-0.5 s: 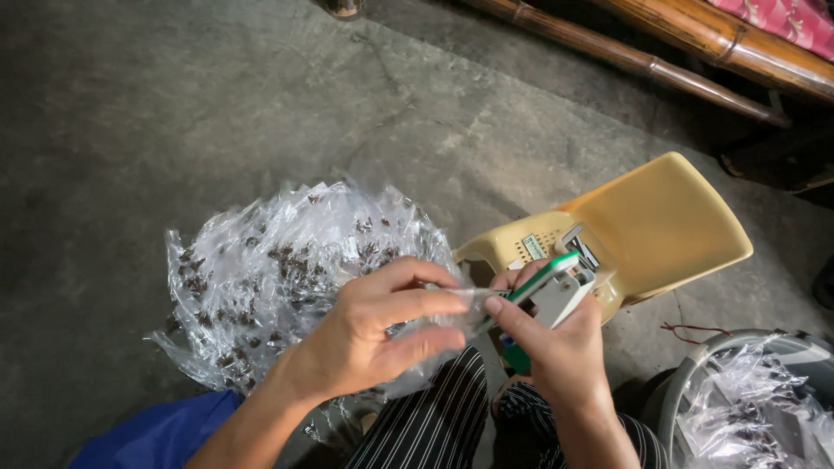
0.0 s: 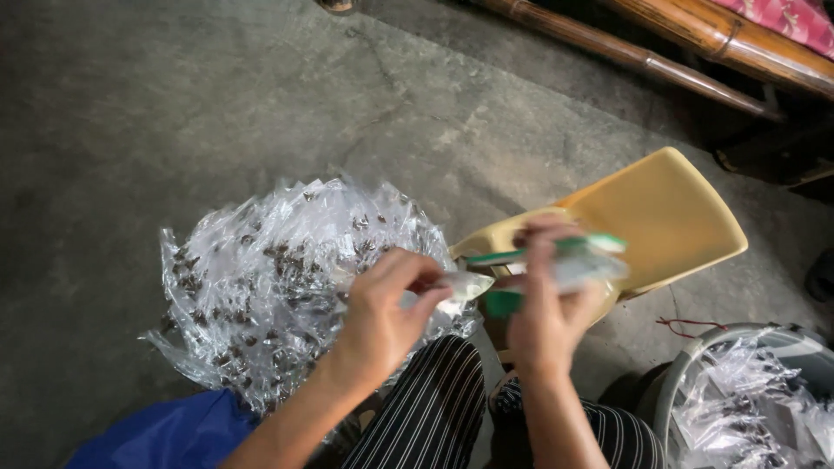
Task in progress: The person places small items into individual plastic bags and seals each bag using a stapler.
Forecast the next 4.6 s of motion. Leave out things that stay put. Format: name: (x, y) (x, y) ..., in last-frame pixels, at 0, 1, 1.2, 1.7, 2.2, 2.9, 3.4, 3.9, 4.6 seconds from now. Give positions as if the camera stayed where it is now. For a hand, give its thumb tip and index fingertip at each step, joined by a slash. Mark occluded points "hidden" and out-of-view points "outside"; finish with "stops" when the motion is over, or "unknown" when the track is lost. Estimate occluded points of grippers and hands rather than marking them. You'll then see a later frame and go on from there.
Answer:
green and white stapler: (554, 268) (606, 306) (623, 322) (629, 320) (534, 273) (594, 290) (625, 270) (551, 243) (534, 250)
bunch of clear plastic packets with card strip: (450, 292) (507, 308) (546, 297) (536, 318) (473, 258) (523, 302) (481, 290) (478, 302) (486, 319)
small clear plastic packet: hidden hidden hidden (331, 241) (455, 199) hidden hidden hidden hidden
left hand: (450, 293)/(444, 282) (483, 332)/(482, 327) (381, 275)/(384, 285) (358, 264)/(354, 263) (465, 228)/(445, 226) (529, 316)/(551, 290) (499, 280)/(500, 261) (491, 294)/(481, 277) (498, 304)/(487, 287)
right hand: (534, 240)/(536, 238) (556, 300)/(572, 291) (587, 311)/(604, 318) (579, 315)/(599, 310) (493, 270)/(517, 260) (535, 291)/(570, 278) (601, 231)/(595, 242) (540, 216)/(535, 241) (542, 217)/(529, 246)

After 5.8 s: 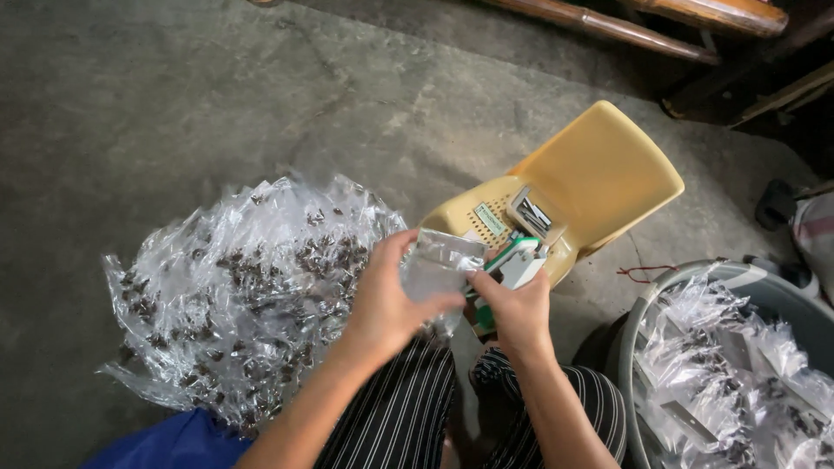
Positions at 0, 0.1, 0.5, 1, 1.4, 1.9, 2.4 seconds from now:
green and white stapler: (512, 268) (496, 273) (494, 272) (517, 288) (520, 286) (738, 292) (623, 314)
bunch of clear plastic packets with card strip: (440, 271) (440, 273) (444, 273) (462, 304) (478, 316) (515, 345) (558, 340)
left hand: (469, 302)/(424, 242) (463, 311)/(414, 232) (433, 275)/(431, 273) (480, 311)/(460, 209) (502, 332)/(490, 236) (474, 370)/(485, 353) (526, 359)/(537, 359)
right hand: (460, 273)/(486, 263) (455, 280)/(479, 267) (474, 281)/(490, 264) (486, 298)/(489, 273) (505, 301)/(515, 275) (688, 305)/(699, 294) (601, 328)/(605, 299)

